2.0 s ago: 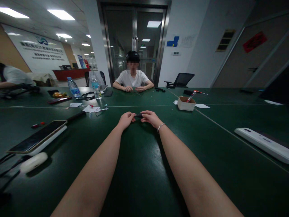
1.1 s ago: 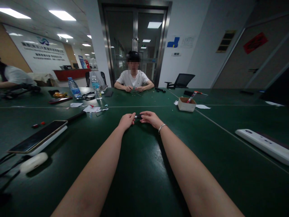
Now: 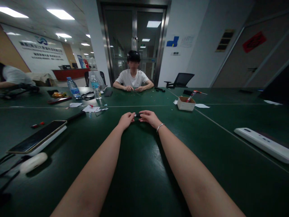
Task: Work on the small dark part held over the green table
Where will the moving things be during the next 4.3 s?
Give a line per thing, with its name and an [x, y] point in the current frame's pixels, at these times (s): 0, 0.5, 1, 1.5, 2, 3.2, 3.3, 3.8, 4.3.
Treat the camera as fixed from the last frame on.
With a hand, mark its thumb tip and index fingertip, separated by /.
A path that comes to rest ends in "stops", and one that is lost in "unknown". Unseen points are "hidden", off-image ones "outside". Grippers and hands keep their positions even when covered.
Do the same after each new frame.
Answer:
left hand: [135, 113]/[134, 118] [135, 115]/[135, 115] stops

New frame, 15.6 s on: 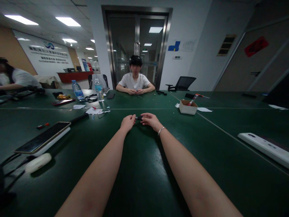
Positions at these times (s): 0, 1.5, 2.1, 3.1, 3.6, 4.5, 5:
left hand: [135, 115]/[135, 121] [136, 114]/[136, 119] [136, 116]/[137, 115] [136, 117]/[138, 116] stops

